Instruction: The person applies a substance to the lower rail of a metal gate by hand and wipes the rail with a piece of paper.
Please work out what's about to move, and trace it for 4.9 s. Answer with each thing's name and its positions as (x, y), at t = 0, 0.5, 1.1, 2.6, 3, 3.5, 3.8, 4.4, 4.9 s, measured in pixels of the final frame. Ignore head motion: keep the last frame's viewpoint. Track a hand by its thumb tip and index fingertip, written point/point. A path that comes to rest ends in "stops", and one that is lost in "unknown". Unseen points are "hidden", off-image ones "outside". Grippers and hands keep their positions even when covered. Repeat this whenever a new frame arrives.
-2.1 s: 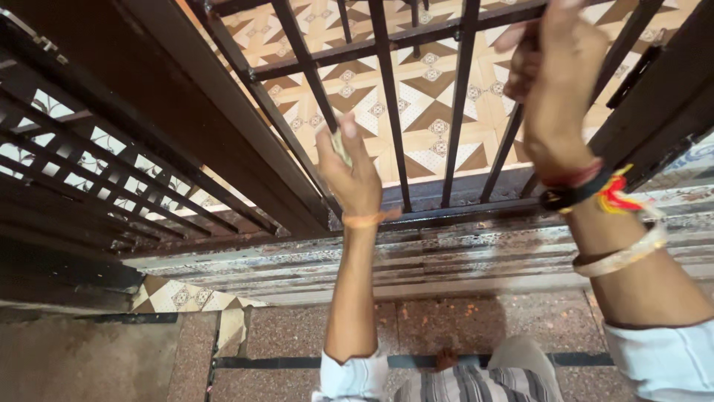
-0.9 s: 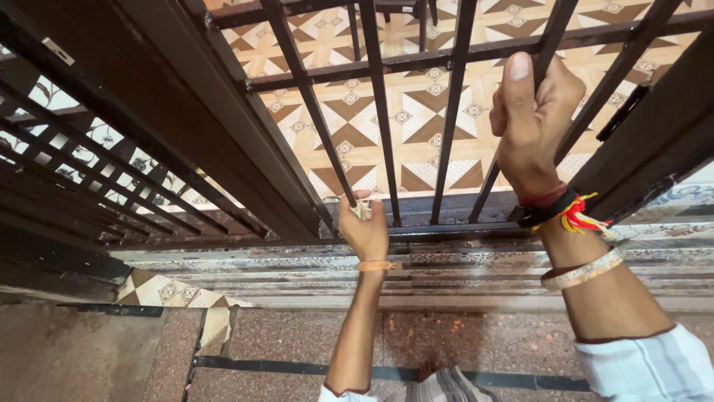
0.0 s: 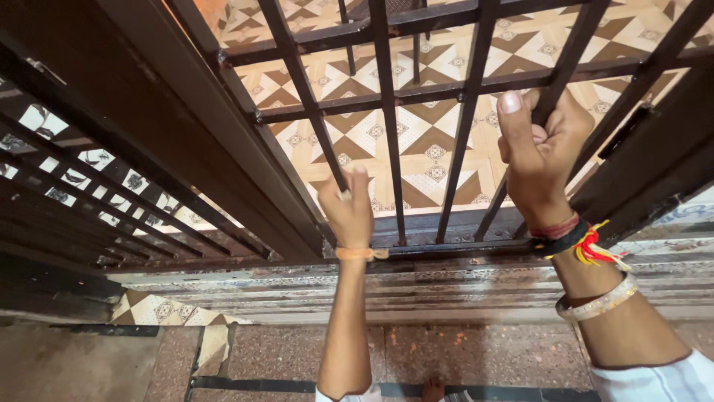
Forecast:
crumpled beige piece of paper: (347, 193) (359, 230) (368, 237) (365, 225) (351, 170) (368, 229) (331, 138) (368, 229) (328, 147)
left hand: (362, 166)/(362, 189) (376, 217)/(369, 228) (379, 225)/(353, 222) (388, 221)/(386, 217) (348, 136)/(367, 157) (381, 210)/(381, 217) (353, 115)/(345, 119) (381, 216)/(381, 221) (333, 108)/(330, 124)
right hand: (510, 96)/(518, 126) (500, 102)/(514, 125) (498, 100)/(511, 122) (495, 100)/(510, 121) (495, 103)/(510, 120) (500, 100)/(515, 124) (494, 102)/(510, 121) stops

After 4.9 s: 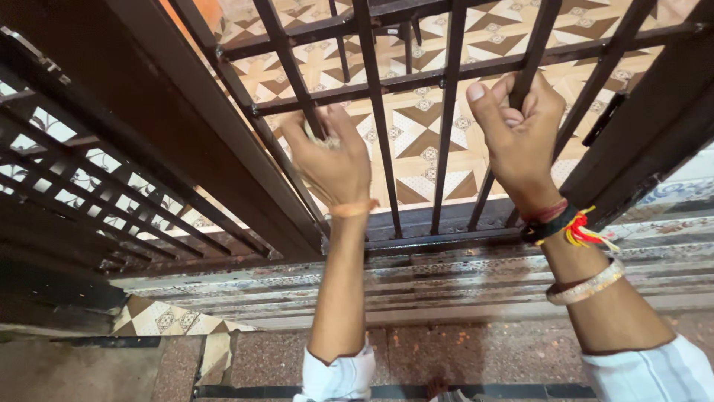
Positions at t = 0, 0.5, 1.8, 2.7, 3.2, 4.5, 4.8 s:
crumpled beige piece of paper: (324, 136) (360, 214) (350, 206) (340, 214) (342, 159) (336, 144) (354, 179)
left hand: (327, 99)/(325, 115) (367, 204)/(366, 213) (360, 182)/(368, 202) (346, 210)/(322, 202) (320, 137)/(340, 146) (299, 109)/(326, 131) (332, 160)/(352, 168)

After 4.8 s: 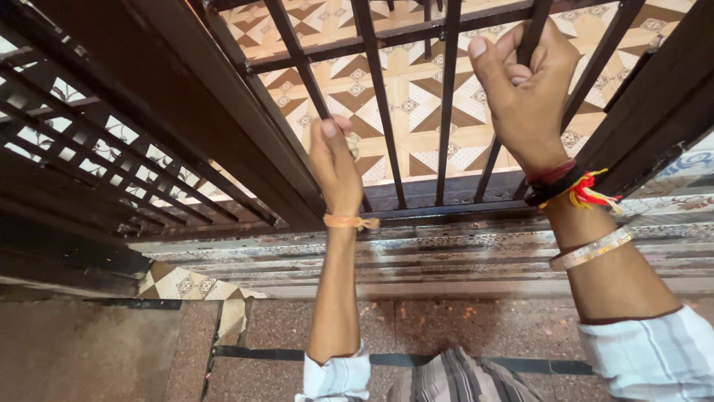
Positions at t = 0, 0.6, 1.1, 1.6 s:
crumpled beige piece of paper: (350, 144) (362, 190) (369, 221) (388, 204)
left hand: (327, 124)/(349, 133) (367, 187)/(369, 190) (367, 222)/(369, 213) (365, 205)/(369, 204)

